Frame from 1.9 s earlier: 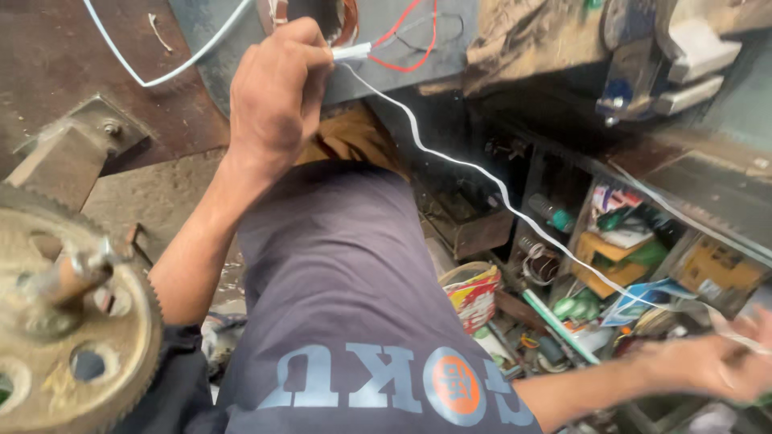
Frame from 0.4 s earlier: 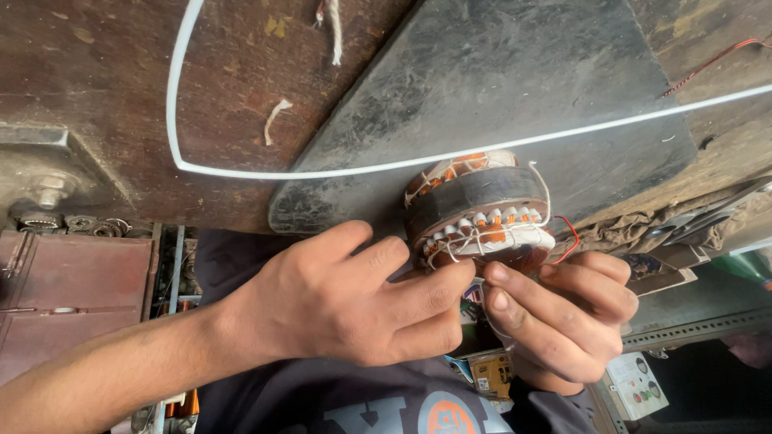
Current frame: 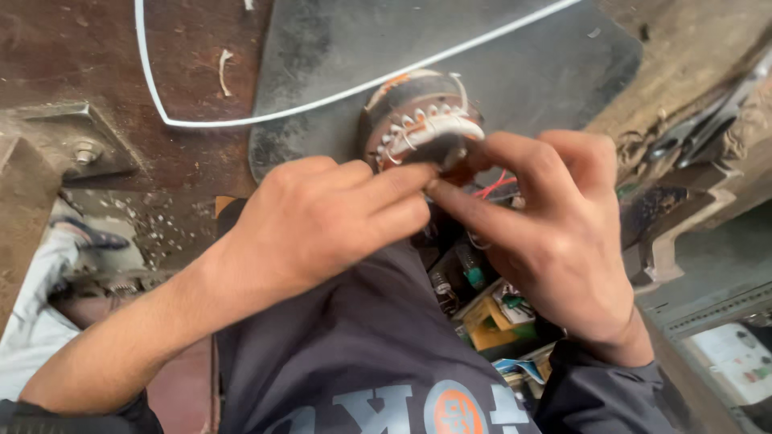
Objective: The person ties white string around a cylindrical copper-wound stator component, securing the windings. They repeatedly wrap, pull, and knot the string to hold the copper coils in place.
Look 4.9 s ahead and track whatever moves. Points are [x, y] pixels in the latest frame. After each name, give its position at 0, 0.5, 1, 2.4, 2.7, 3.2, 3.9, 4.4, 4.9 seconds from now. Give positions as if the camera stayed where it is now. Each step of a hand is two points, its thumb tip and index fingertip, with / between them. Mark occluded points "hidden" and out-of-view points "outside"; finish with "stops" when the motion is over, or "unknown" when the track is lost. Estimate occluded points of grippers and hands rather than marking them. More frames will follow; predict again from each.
copper-wound stator with lead wires: [420, 127] [419, 107] [415, 104] [435, 138] [432, 150] [434, 144] [437, 135] [433, 124] [435, 119]
white lacing string: [473, 239] [462, 188] [395, 156] [431, 187] [434, 192] [433, 187] [457, 202] [450, 138] [461, 146]
left hand: [395, 210]/[403, 209] [391, 165]/[399, 162] [387, 149]/[395, 155] [384, 167]/[406, 165] [384, 168]/[408, 161] [390, 160]/[413, 160] [399, 158]/[408, 169] [402, 156]/[404, 169] [414, 156]/[422, 152]
right hand: [476, 219]/[440, 180] [401, 171]/[414, 177] [372, 299]/[379, 303] [447, 164]/[468, 141] [464, 168]/[447, 165] [455, 163]/[449, 158] [516, 268]/[468, 248] [436, 135]/[429, 130] [451, 148]/[445, 142]

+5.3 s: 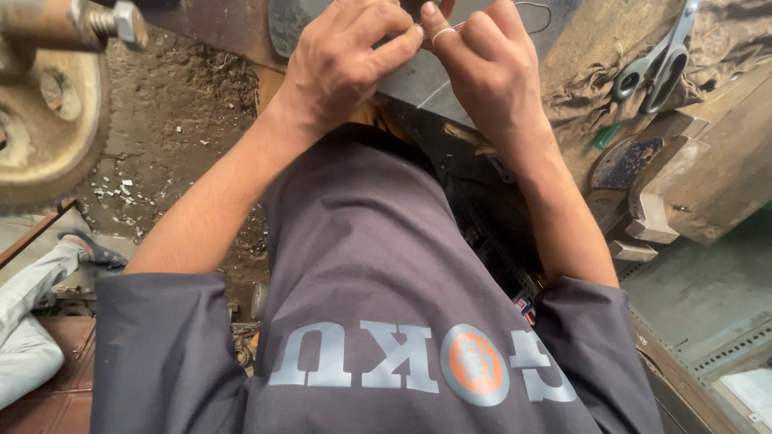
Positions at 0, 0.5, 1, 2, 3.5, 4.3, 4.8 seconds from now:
copper-wound stator with lead wires: [422, 6] [418, 21] [419, 1] outside outside [413, 12] [416, 11]
white lacing string: [443, 33] [424, 44] [437, 55] [467, 80] [478, 235] [461, 83] [448, 72]
left hand: [399, 37]/[419, 29] [406, 31]/[442, 15] [411, 27]/[435, 12] [419, 34]/[429, 11] [375, 37]/[383, 26] [401, 64]/outside [401, 54]/[387, 28]
right hand: [443, 32]/[427, 12] [405, 18]/[401, 31] [420, 14]/[432, 24] outside [552, 409]/[563, 408] [454, 71]/[458, 49] [454, 81]/[456, 60]

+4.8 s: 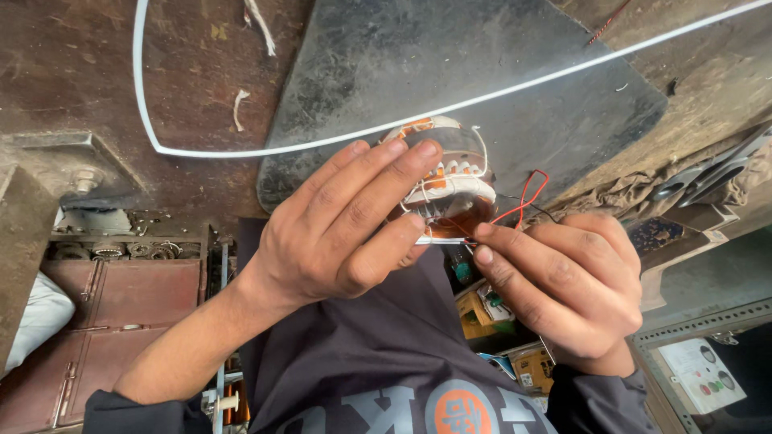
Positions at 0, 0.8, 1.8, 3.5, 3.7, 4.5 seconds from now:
copper-wound stator with lead wires: [444, 178] [427, 164] [427, 165] hidden [449, 191] [454, 195]
white lacing string: [473, 251] [470, 227] [427, 186] [415, 234] [438, 227] [423, 202]
left hand: [420, 224]/[407, 211] [413, 200]/[422, 189] [404, 177]/[412, 166] unknown
right hand: [478, 257]/[484, 246] [463, 248]/[452, 220] [355, 196]/[372, 195] [414, 232]/[393, 208] [433, 236]/[418, 233] [402, 211]/[413, 198]

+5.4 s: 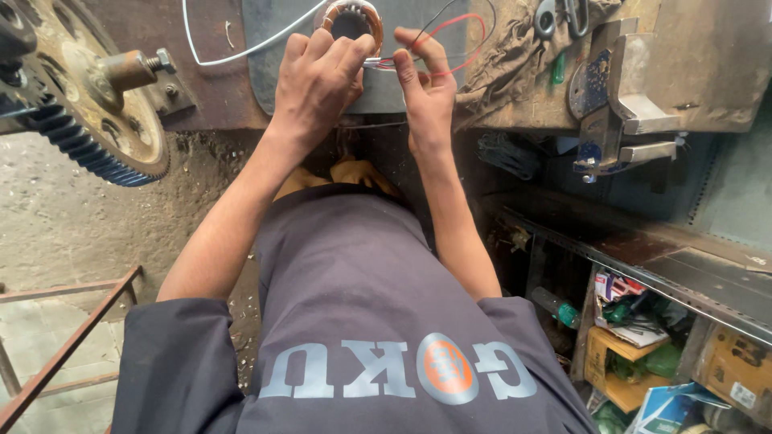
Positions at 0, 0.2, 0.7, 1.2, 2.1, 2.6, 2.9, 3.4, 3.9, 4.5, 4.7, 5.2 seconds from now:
copper-wound stator with lead wires: [350, 27] [354, 26] [353, 28] [344, 45] [354, 56] [352, 54] [350, 52] [348, 50] [364, 79] [372, 80] [377, 77] [379, 72]
white lacing string: [368, 125] [378, 105] [397, 66] [430, 165] [487, 208] [460, 216] [477, 239] [455, 198] [454, 127] [422, 53] [427, 55] [441, 61]
left hand: [370, 42]/[393, 14] [381, 58]/[406, 30] [374, 68]/[379, 60] [333, 91]/[342, 86] [347, 94]/[358, 71] [350, 91]/[369, 68] [349, 86]/[368, 76] [349, 101]/[355, 97] [370, 118]/[373, 114] [374, 113]/[384, 99] [381, 108]/[394, 92] [386, 112]/[388, 98]
right hand: outside [348, 47]/[349, 20] [350, 79]/[388, 19] [505, 209]/[508, 204] [612, 290]/[614, 282] [553, 289]/[537, 277] [616, 357]/[615, 343] [546, 200]/[554, 194] [558, 140]/[549, 156] [452, 61]/[453, 58] [415, 80]/[423, 74] [413, 66]/[417, 52]

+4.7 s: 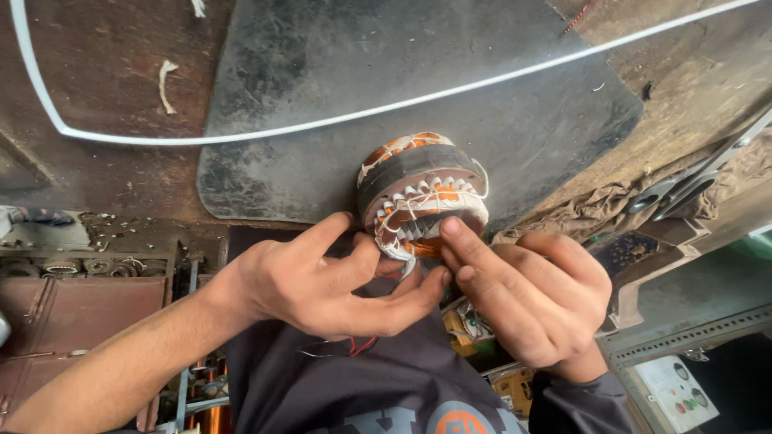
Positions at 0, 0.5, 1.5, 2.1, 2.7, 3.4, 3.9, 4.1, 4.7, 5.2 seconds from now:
copper-wound stator with lead wires: [421, 197] [428, 199] [415, 179] [404, 141] [409, 146] [409, 170] [413, 181] stops
white lacing string: [503, 250] [514, 336] [459, 311] [457, 243] [361, 154] [401, 279] [406, 245] [406, 241] [405, 239] [403, 232]
left hand: [401, 255]/[430, 262] [405, 267]/[418, 259] [383, 230]/[395, 233] [366, 205]/[374, 209] [361, 195]/[370, 204] [366, 204]/[380, 210] [357, 211]/[375, 215] [363, 217]/[381, 222] [363, 188]/[370, 215] [362, 200]/[376, 216]
right hand: [467, 252]/[481, 262] [476, 254]/[495, 256] [437, 282]/[442, 239] [459, 256]/[469, 254] [363, 268]/[367, 270] [429, 208]/[425, 209] [397, 217]/[408, 211] [405, 201]/[404, 207] [403, 210]/[410, 213] [438, 209]/[462, 192]

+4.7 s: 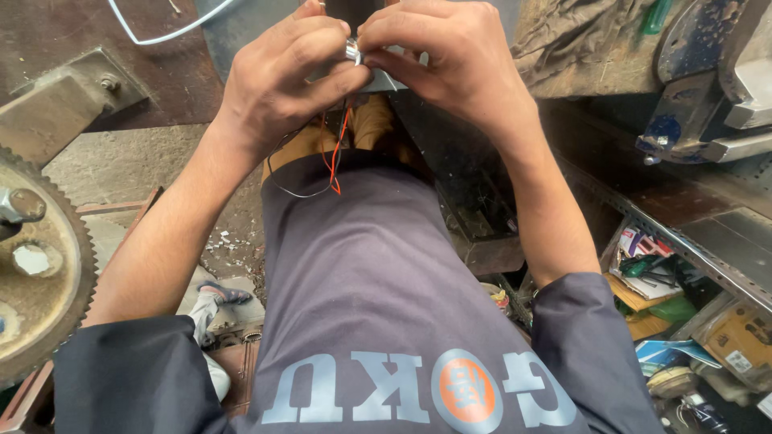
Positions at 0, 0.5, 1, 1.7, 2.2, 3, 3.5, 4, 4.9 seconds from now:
copper-wound stator with lead wires: [357, 17] [365, 21] outside outside outside outside outside [356, 14] [369, 29]
white lacing string: [388, 77] [386, 75] [394, 94] [395, 32] [389, 29] [445, 110] [554, 175] [533, 147] [432, 12]
left hand: [343, 57]/[353, 72] [344, 64]/[356, 68] [344, 66]/[358, 64] [353, 67]/[362, 62] [354, 65]/[362, 53] [328, 45]/[344, 29] [335, 64]/[343, 42] [346, 75]/[348, 38] [387, 92]/[373, 55]
right hand: [375, 53]/[370, 39] [403, 37]/[408, 4] [409, 129]/[394, 135] [379, 50]/[371, 19] [379, 40]/[368, 14] [530, 174]/[527, 169] [717, 301]/[719, 298] unknown

